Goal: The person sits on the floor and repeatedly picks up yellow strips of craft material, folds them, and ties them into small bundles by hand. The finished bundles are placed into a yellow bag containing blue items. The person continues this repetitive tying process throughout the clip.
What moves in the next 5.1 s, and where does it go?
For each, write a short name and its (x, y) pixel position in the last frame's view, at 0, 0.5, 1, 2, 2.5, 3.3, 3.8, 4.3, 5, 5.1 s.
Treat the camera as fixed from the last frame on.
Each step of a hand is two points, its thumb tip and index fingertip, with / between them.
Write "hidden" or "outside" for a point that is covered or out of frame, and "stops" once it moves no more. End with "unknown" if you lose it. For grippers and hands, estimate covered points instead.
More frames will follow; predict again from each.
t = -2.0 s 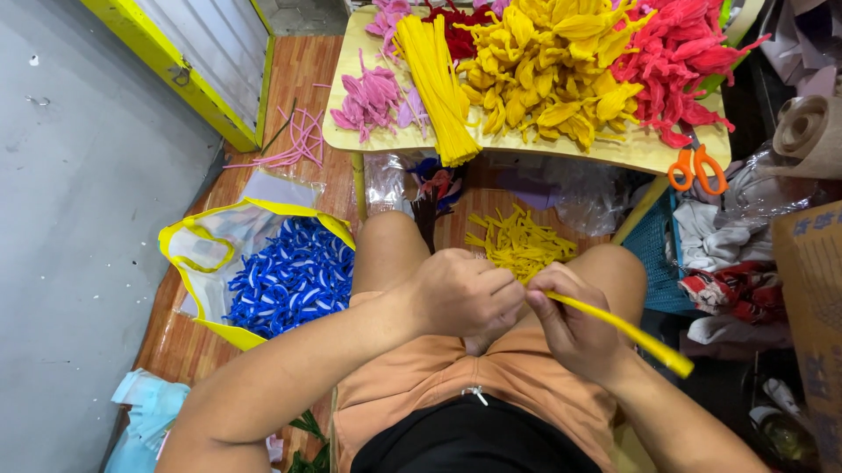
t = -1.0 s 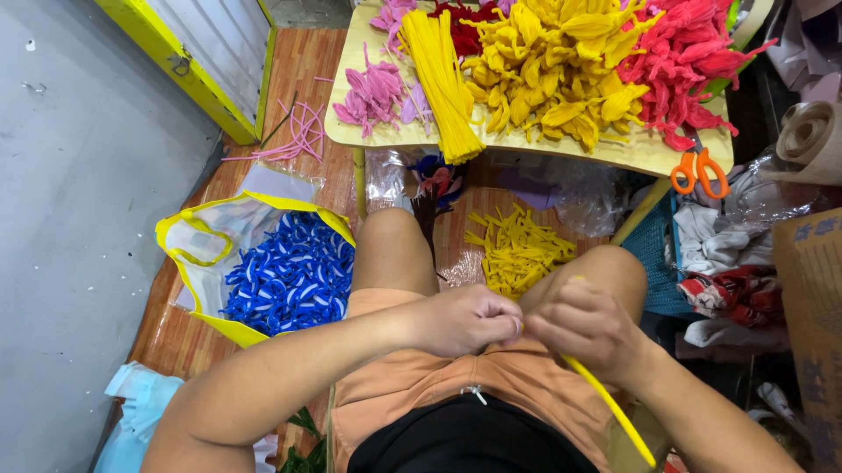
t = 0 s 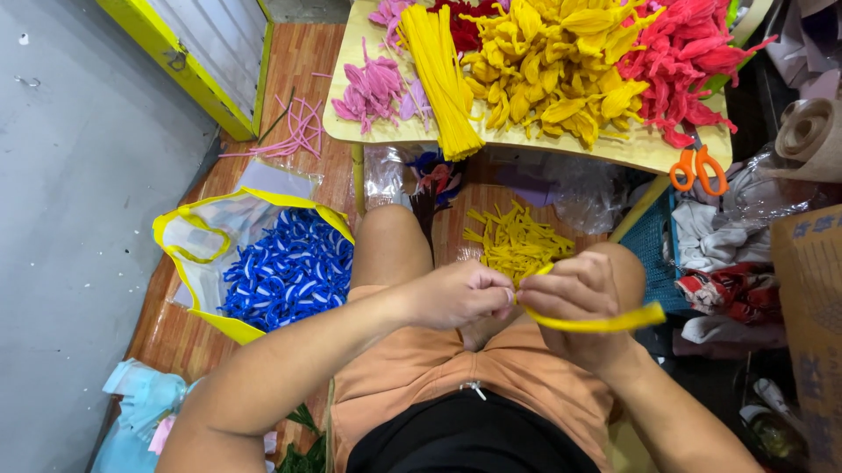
tied yellow pipe cleaner bundle: (526, 306) (518, 275) (516, 279) (508, 286) (497, 277) (262, 294) (285, 308) stops
left hand: (511, 295)/(504, 319) (488, 279)/(484, 284) (499, 286)/(494, 286) (502, 296)/(503, 310) (485, 281)/(499, 285) (244, 296)/(223, 304) (328, 260)/(310, 251) (418, 228)/(413, 220) (427, 224)/(425, 219) (424, 223)/(422, 219)
right hand: (531, 296)/(517, 301) (503, 281)/(504, 285) (527, 278)/(521, 278) (510, 283)/(510, 282) (501, 273)/(500, 272) (260, 286)/(235, 258) (472, 119)/(477, 114) (477, 116)/(478, 115) (453, 133)/(458, 141) (457, 126)/(462, 135)

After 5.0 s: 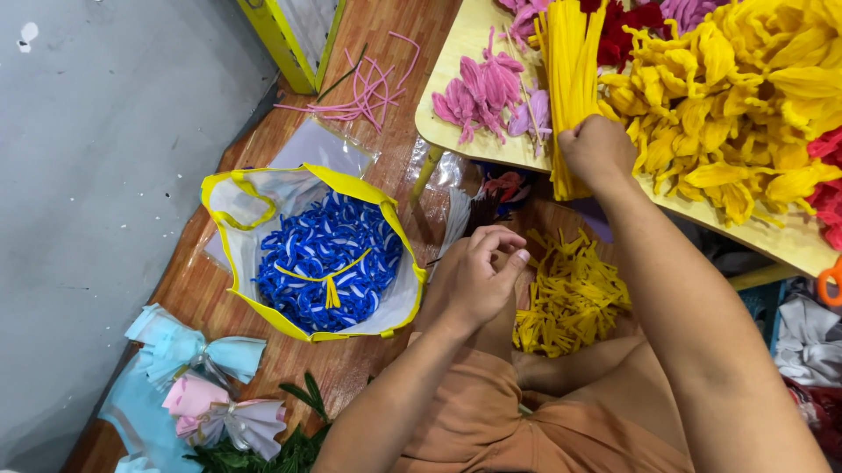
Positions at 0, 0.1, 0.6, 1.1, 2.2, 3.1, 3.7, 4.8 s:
bunch of yellow pipe cleaners: hidden hidden (595, 105) (625, 68) (540, 296) (552, 304) (528, 293) (522, 298)
left hand: (524, 254)/(522, 245) (522, 252)/(520, 246) (527, 253)/(525, 246) (531, 254)/(532, 249) (531, 272)/(586, 271) (550, 284)/(581, 308) (504, 228)/(524, 264) (502, 193)/(520, 229)
right hand: (569, 141)/(571, 151) (577, 134)/(579, 145) (598, 124)/(595, 129) (640, 81)/(639, 112) (575, 368)/(553, 352) (575, 372)/(549, 373) (565, 386)/(544, 381) (525, 425)/(518, 413)

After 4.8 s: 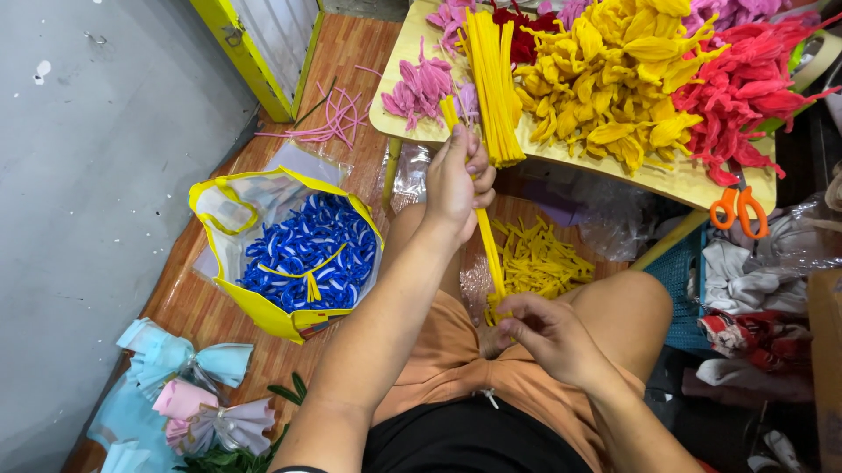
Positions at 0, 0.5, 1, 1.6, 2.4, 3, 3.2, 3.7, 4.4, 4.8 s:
bunch of yellow pipe cleaners: (479, 210) (480, 238) (510, 253) (532, 269) (503, 241) stops
left hand: (453, 125)/(469, 152) (468, 132)/(465, 150) (498, 153)/(510, 184) (528, 190)/(559, 225) (486, 181)/(481, 193) (506, 188)/(499, 201) (510, 191)/(504, 205) (512, 188)/(505, 201) (506, 184)/(497, 196) (503, 184)/(495, 196)
right hand: (497, 324)/(490, 314) (502, 362)/(492, 350) (513, 285)/(512, 276) (524, 237)/(519, 233) (506, 290)/(522, 256) (514, 288)/(502, 274) (507, 290)/(501, 270) (506, 282)/(499, 266) (494, 284)/(494, 268) (495, 281)/(494, 277)

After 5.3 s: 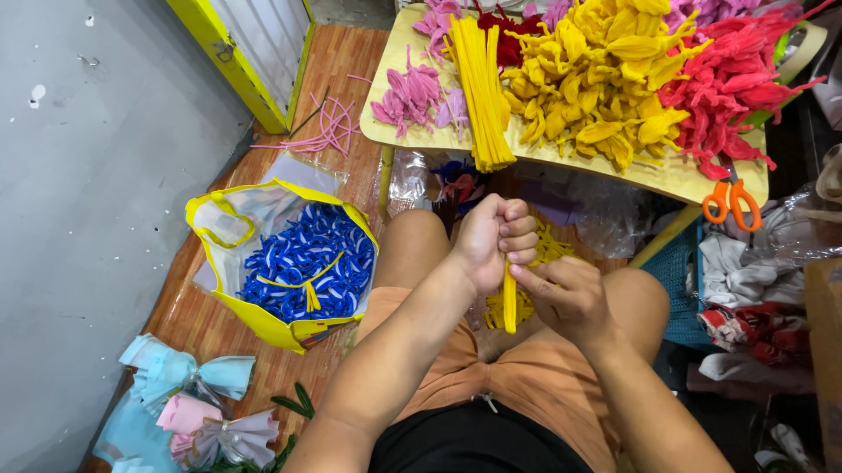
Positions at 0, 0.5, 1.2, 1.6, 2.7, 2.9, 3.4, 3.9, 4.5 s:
bunch of yellow pipe cleaners: (509, 276) (518, 280) (536, 250) (531, 246) (516, 258) (512, 261) (504, 240) (464, 201) (451, 201)
left hand: (515, 206)/(506, 216) (525, 215)/(518, 225) (542, 234)/(563, 245) (538, 236)/(557, 240) (521, 226)/(523, 227) (511, 230)/(512, 231) (494, 246)/(487, 249) (459, 207)/(469, 200) (449, 203)/(460, 210)
right hand: (519, 281)/(511, 273) (530, 281)/(512, 276) (531, 275)/(528, 274) (520, 268)/(521, 264) (515, 270)/(517, 265) (509, 272)/(511, 268) (509, 254)/(511, 224) (499, 153)/(502, 152) (515, 141)/(516, 150)

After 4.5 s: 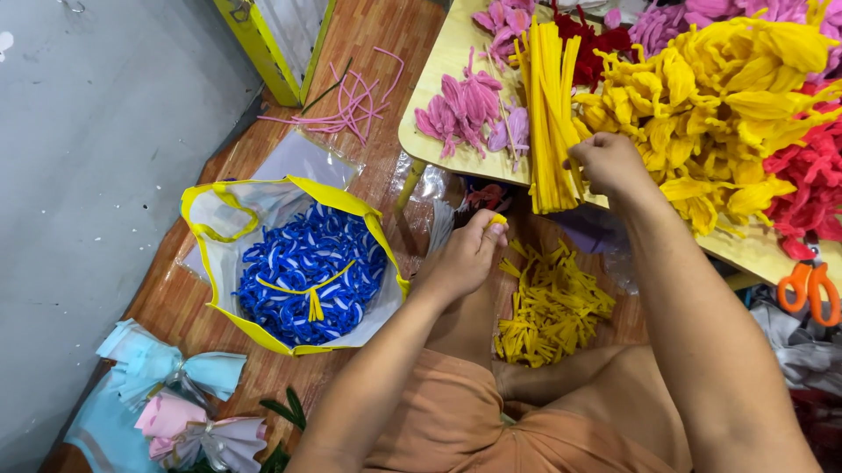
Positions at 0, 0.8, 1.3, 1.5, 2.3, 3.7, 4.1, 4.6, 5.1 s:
bunch of yellow pipe cleaners: (499, 221) (500, 223) (514, 233) (554, 275) (682, 373) (685, 388) (685, 380) hidden hidden
long yellow pipe cleaner: (566, 131) (589, 125) (735, 209) (767, 331) (703, 394) (701, 386) (698, 383) (698, 393) (702, 397)
left hand: (497, 224)/(506, 231) (500, 226)/(507, 235) (512, 239)/(529, 245) (555, 270)/(578, 283) (689, 387)/(707, 378) (691, 387)/(724, 381) (688, 389)/(716, 367) (694, 403)/(710, 388) (702, 405)/(716, 381)
right hand: (574, 156)/(572, 166) (597, 138)/(591, 142) (739, 226)/(718, 181) (767, 345)/(760, 325) (705, 406)/(698, 393) (707, 392)/(706, 386) (705, 403)/(708, 382) (708, 402)/(705, 390) (704, 395)/(705, 397)

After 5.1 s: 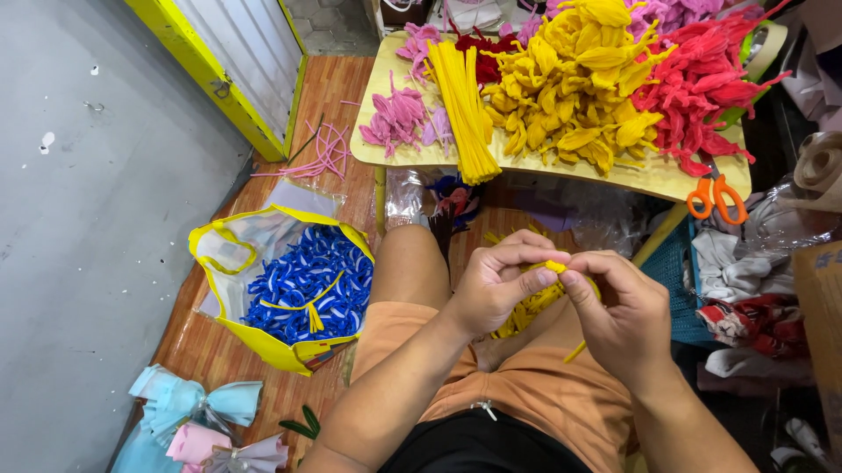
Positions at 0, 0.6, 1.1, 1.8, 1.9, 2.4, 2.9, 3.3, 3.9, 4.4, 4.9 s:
long yellow pipe cleaner: (559, 268) (560, 259) (560, 265) (570, 257) (570, 277) (524, 279) (577, 246) (583, 257) (584, 265) (531, 250) (532, 270)
left hand: (556, 271)/(564, 252) (553, 264)/(561, 249) (520, 243)/(531, 235) (509, 240)/(511, 243) (526, 251)/(527, 250) (546, 287)/(552, 281) (557, 269)/(558, 265) (558, 277)/(553, 282) (552, 290)/(557, 295) (499, 271)/(501, 278) (504, 270)/(505, 270)
right hand: (563, 267)/(565, 270) (573, 262)/(570, 259) (552, 270)/(561, 255) (693, 220)/(685, 213) (635, 216)/(627, 213) (521, 247)/(514, 229) (651, 194)/(638, 184) (673, 193)/(670, 194) (672, 194)/(668, 196) (529, 258)/(523, 235) (525, 270)/(516, 291)

